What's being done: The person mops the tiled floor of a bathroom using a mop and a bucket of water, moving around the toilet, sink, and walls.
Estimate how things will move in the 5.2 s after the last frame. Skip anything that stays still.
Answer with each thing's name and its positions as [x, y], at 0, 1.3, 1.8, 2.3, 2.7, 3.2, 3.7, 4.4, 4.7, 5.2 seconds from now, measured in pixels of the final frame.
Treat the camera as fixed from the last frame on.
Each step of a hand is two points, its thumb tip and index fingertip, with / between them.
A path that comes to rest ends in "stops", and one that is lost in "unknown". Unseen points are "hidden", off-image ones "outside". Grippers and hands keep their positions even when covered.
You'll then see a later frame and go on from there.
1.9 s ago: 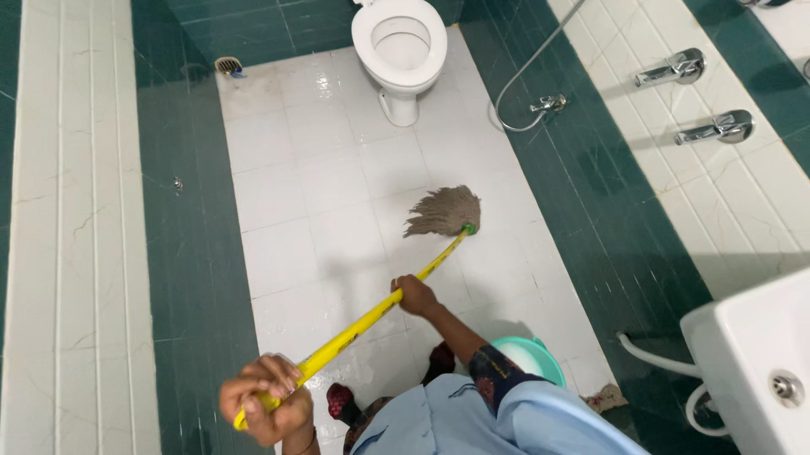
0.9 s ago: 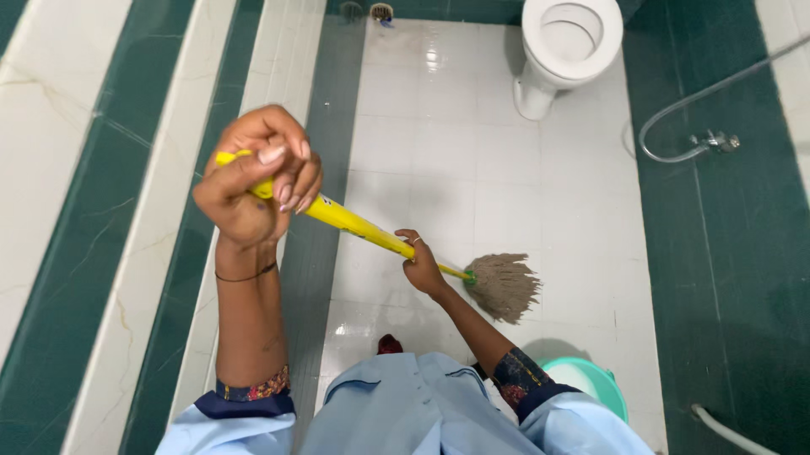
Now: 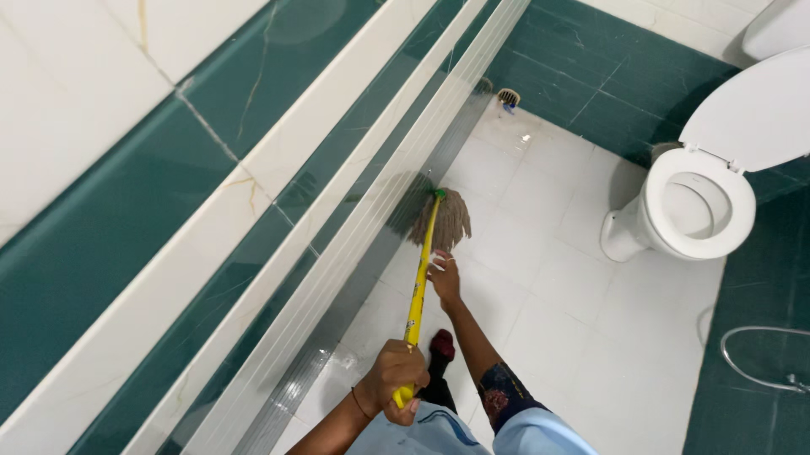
string mop with yellow handle: [423, 272] [468, 212] [470, 226] [431, 246] [446, 248] [462, 266] [465, 265] [483, 225] [516, 227] [515, 191]
left hand: [416, 403]/[412, 391] [428, 330]/[411, 321] [431, 314]/[440, 323] [372, 389]/[356, 383] [392, 350]/[405, 354] [402, 400]/[389, 367] [399, 402]/[391, 378] [482, 280]/[456, 265] [590, 296]/[581, 263] [550, 161]/[538, 190]
right hand: [430, 267]/[436, 255] [424, 261]/[429, 272] [442, 265]/[441, 273] [379, 296]/[388, 308] [432, 269]/[424, 279] [421, 301]/[432, 305] [418, 319]/[422, 323] [479, 211]/[473, 220] [490, 216]/[488, 230] [503, 183]/[487, 198]

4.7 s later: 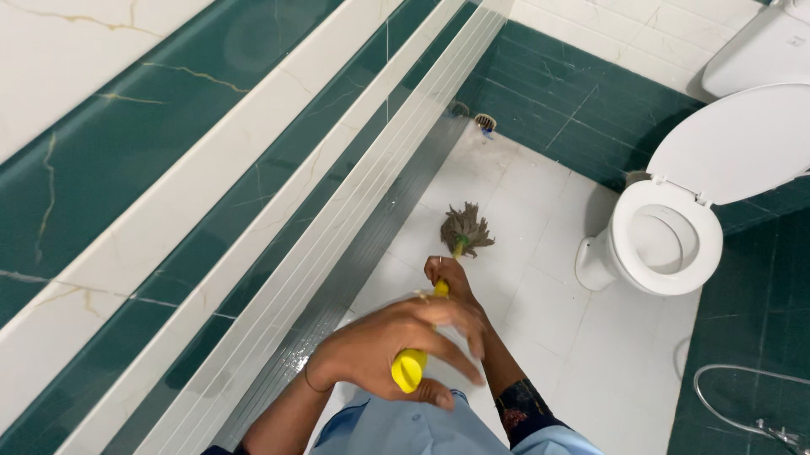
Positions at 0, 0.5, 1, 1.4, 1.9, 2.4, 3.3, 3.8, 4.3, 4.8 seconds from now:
string mop with yellow handle: [442, 288] [450, 245] [485, 181] [485, 181] [469, 190] [545, 156] [490, 167] [463, 151] [477, 112] [478, 106]
left hand: [461, 404]/[463, 360] [452, 238]/[445, 263] [548, 141]/[519, 148] [576, 101]/[563, 59] [570, 112]/[587, 101] [547, 181]/[549, 175] [587, 157]/[585, 139] [565, 152]/[569, 141] [597, 49]/[590, 32] [593, 48]/[577, 31]
right hand: [436, 262]/[435, 276] [452, 226]/[438, 241] [459, 180]/[462, 174] [472, 181]/[485, 163] [473, 180]/[471, 166] [476, 182]/[480, 169] [481, 168]/[484, 187] [480, 167]/[489, 177] [485, 118]/[490, 134] [484, 116]/[489, 127]

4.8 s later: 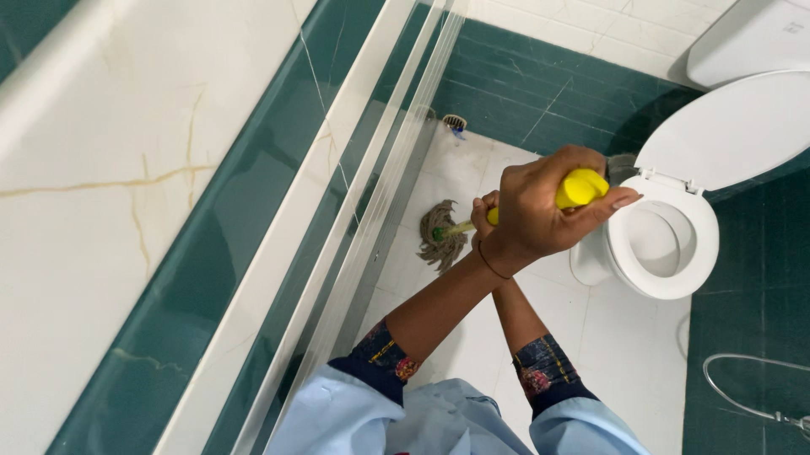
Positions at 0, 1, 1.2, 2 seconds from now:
string mop with yellow handle: [471, 224] [522, 416] outside outside
right hand: [473, 203]/[482, 217] [499, 297]/[505, 282] [537, 335]/[534, 336] [622, 428]/[612, 419]

